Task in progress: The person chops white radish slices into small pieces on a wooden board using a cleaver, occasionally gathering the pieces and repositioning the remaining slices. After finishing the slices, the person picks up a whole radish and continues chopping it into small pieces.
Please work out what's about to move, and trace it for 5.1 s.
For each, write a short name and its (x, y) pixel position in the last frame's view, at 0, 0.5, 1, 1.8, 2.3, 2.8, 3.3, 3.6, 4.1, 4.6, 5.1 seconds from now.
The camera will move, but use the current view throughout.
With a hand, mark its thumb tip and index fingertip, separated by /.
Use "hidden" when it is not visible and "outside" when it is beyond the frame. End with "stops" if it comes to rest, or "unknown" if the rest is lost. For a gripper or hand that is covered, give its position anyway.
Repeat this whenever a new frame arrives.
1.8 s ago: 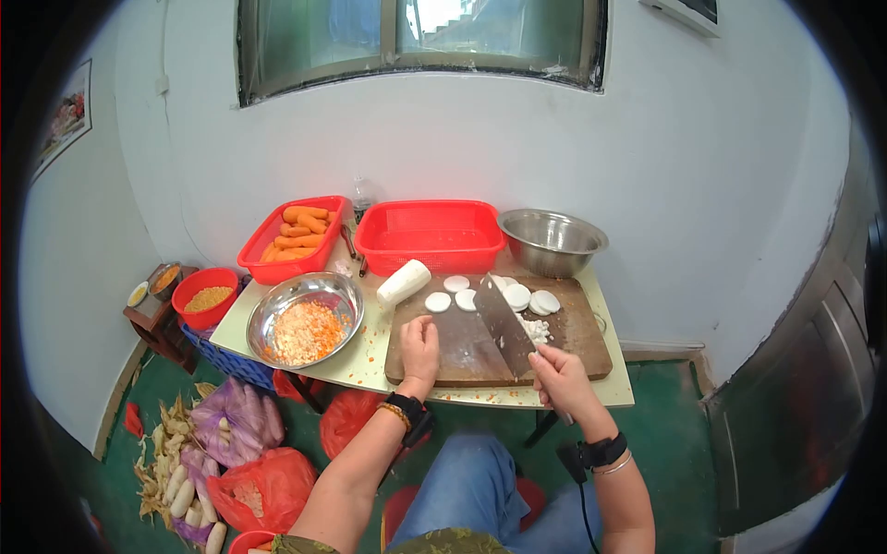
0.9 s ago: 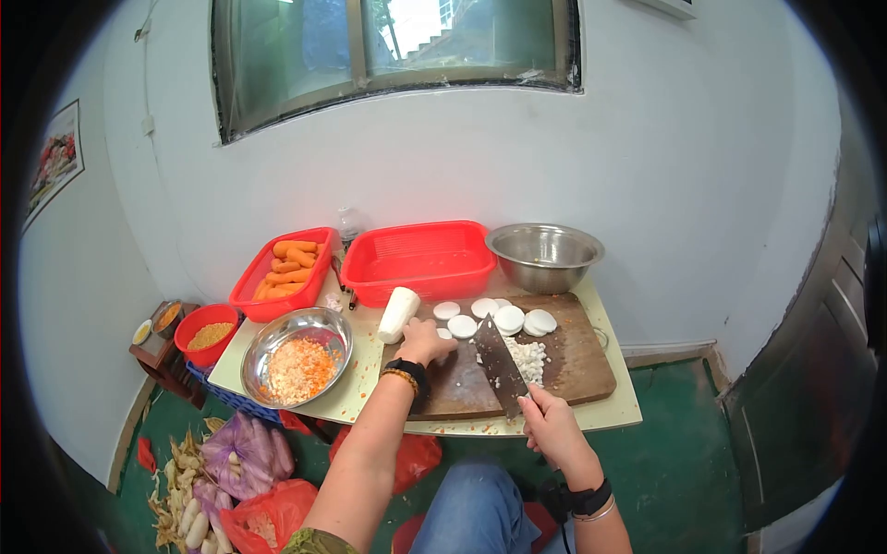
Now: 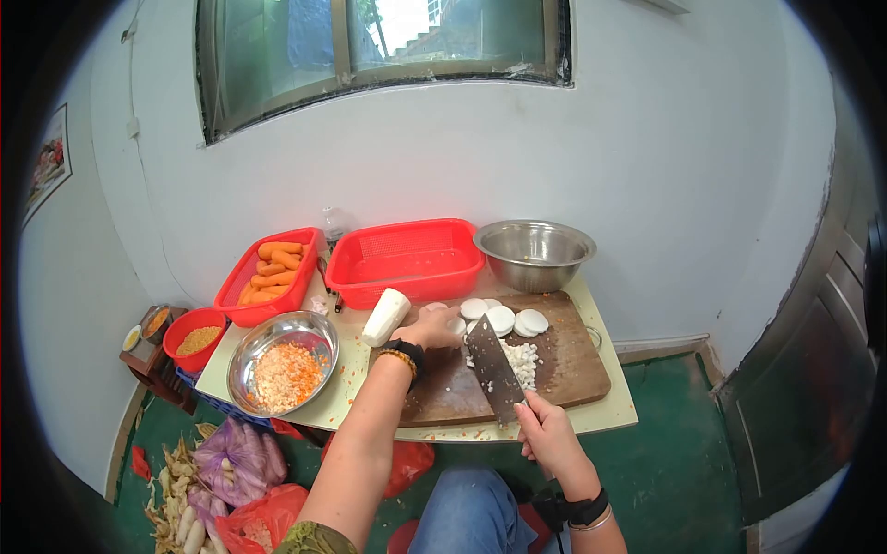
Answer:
steel cleaver: (493, 368) (494, 370) (476, 373) (490, 368) (477, 365) (471, 363) (461, 375) (451, 359) stops
small stack of white radish slices: (455, 325) (440, 336) (425, 383) (448, 382) stops
left hand: (460, 343)/(456, 317) (444, 351)/(441, 332) (428, 398)/(423, 372) (452, 396)/(442, 359) (447, 390)/(444, 381) stops
right hand: (517, 408)/(514, 395) (517, 408)/(512, 399) (485, 417)/(488, 394) (501, 405)/(506, 378) (494, 417)/(500, 398) (483, 420)/(490, 398) (479, 427)/(487, 406) (471, 400)/(477, 386) (480, 406)/(484, 383) (469, 404)/(474, 388) (479, 402)/(482, 382)

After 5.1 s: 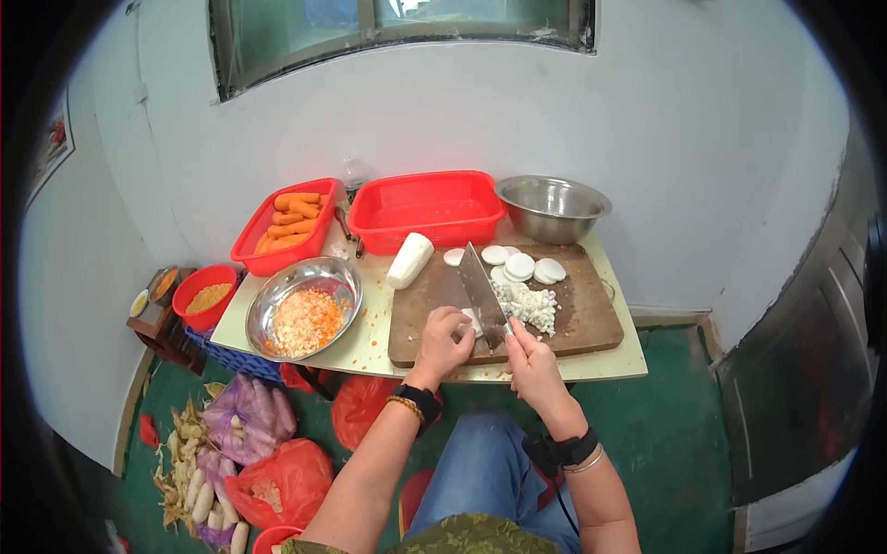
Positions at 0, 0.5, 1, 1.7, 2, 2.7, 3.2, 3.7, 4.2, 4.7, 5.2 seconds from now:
steel cleaver: (482, 296) (480, 301) (477, 294) (472, 302) (467, 299) (474, 294) (465, 299) (469, 291) (464, 297) (461, 299) (463, 290)
right hand: (508, 337)/(509, 320) (507, 343)/(508, 332) (500, 329)/(500, 313) (495, 339)/(500, 316) (490, 326)/(491, 321) (499, 335)/(501, 315) (486, 327)/(487, 318) (497, 332)/(496, 315) (489, 337)/(492, 318) (485, 327)/(485, 314) (491, 337)/(493, 315)

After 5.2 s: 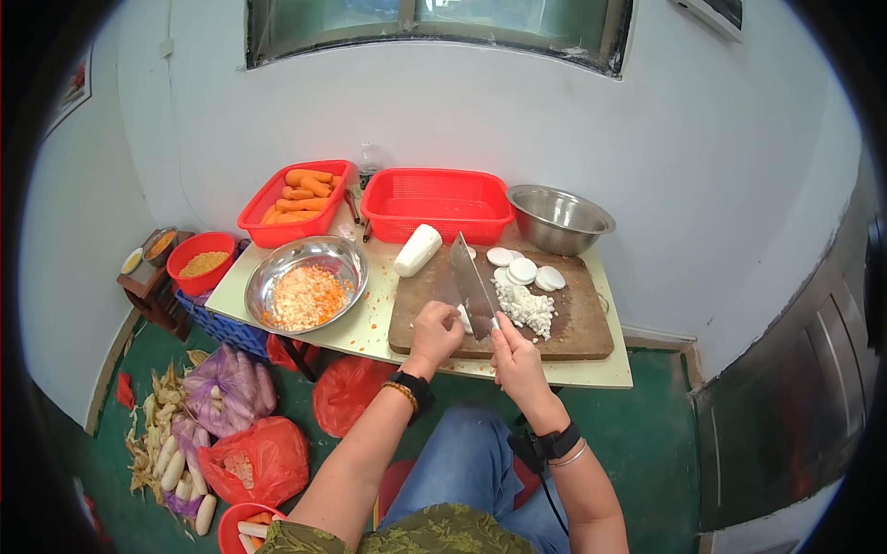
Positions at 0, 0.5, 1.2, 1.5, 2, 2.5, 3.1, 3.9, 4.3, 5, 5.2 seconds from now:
steel cleaver: (473, 284) (466, 290) (469, 287) (463, 291) (457, 291) (485, 288) (530, 281) (519, 300) (491, 303) (499, 302) (501, 302)
left hand: (456, 320)/(457, 315) (459, 323)/(458, 322) (452, 319)/(453, 312) (449, 317)/(451, 311) (449, 316)/(450, 311) (441, 307)/(441, 297) (486, 317)/(460, 299) (476, 327)/(471, 294) (478, 326)/(473, 305) stops
right hand: (495, 331)/(497, 312) (485, 326)/(487, 311) (490, 334)/(492, 314) (486, 333)/(487, 317) (471, 328)/(475, 319) (515, 326)/(508, 315) (562, 334)/(548, 335) (542, 342)/(539, 327) (513, 340)/(517, 319) (520, 340)/(518, 332) (523, 339)/(521, 330)

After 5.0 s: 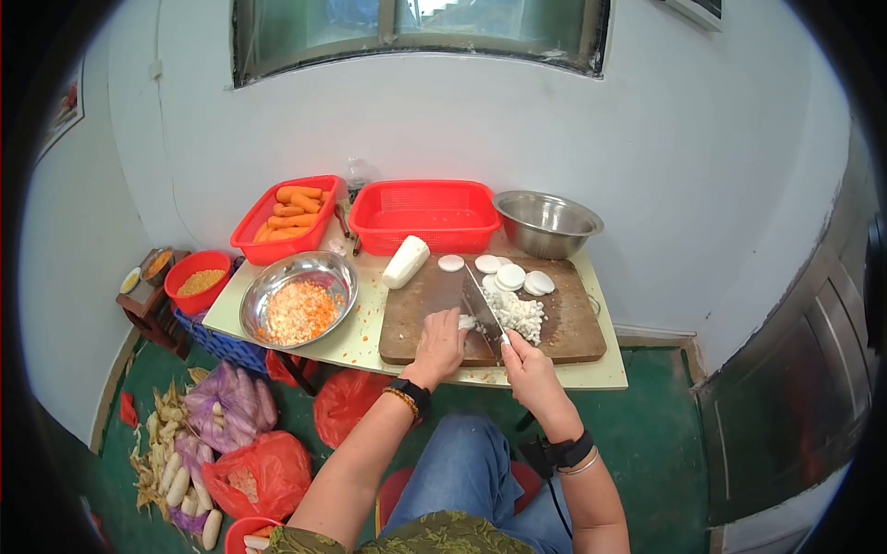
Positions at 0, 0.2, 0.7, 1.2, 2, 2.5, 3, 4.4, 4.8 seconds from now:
steel cleaver: (484, 309) (486, 309) (481, 311) (473, 308) (466, 305) (464, 303) (466, 306) (456, 303) (461, 299)
left hand: (463, 331)/(459, 311) (463, 331)/(458, 311) (464, 328)/(458, 311) (459, 326)/(456, 326) stops
right hand: (506, 346)/(505, 338) (509, 345)/(508, 336) (505, 344)/(505, 332) (499, 348)/(500, 339) (492, 341)/(493, 323) (489, 337)/(490, 323) (494, 340)/(494, 324) (482, 337)/(484, 330) (487, 333)/(488, 316)

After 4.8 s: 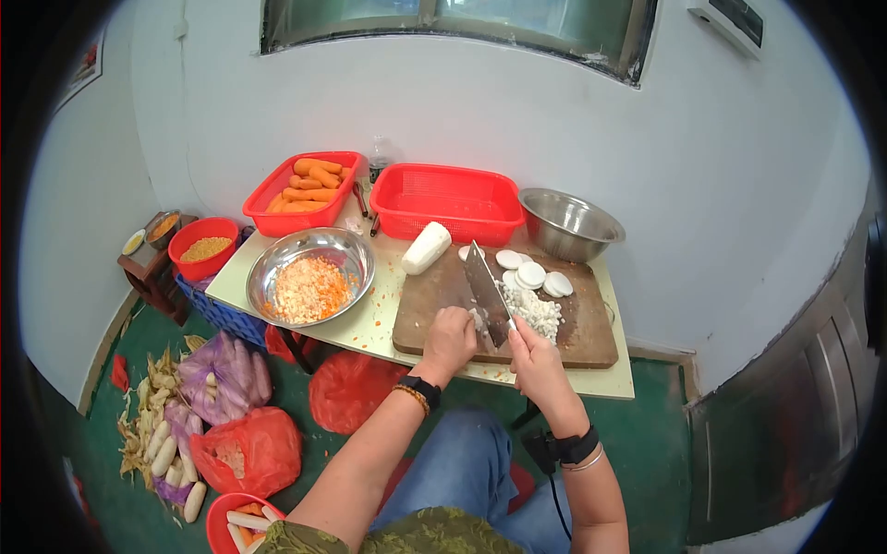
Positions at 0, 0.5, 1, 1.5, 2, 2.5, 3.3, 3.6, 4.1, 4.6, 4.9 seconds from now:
right hand: (511, 332)/(512, 314) (505, 337)/(507, 322) (514, 335)/(512, 326) (503, 341)/(505, 327) (513, 338)/(510, 325) (510, 346)/(509, 334) (514, 342)/(512, 331) (507, 347)/(507, 335) (508, 345)/(505, 345) (509, 352)/(507, 340) (512, 349)/(510, 336)

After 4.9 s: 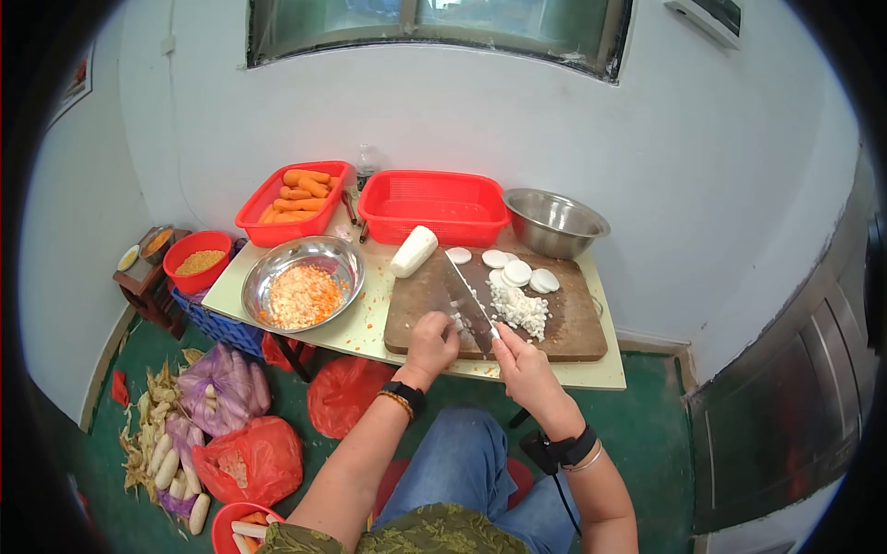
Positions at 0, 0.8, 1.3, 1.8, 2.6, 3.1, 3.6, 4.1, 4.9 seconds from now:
steel cleaver: (468, 301) (469, 294) (466, 295) (460, 294) (464, 292) (458, 295) (456, 298) (443, 305) (457, 304)
left hand: (453, 328)/(451, 325) (453, 327)/(452, 321) (453, 324)/(452, 318) (452, 325)/(451, 320) (451, 324)/(450, 316) (451, 325)/(449, 321) (449, 324)/(449, 322) (451, 327)/(448, 324) (434, 317)/(435, 309)
right hand: (497, 343)/(496, 331) (495, 333)/(493, 324) (490, 329)/(489, 324) (488, 336)/(487, 326) (491, 327)/(490, 320) (485, 333)/(485, 324) (479, 335)/(480, 327) (468, 349)/(473, 330) (482, 345)/(484, 326)

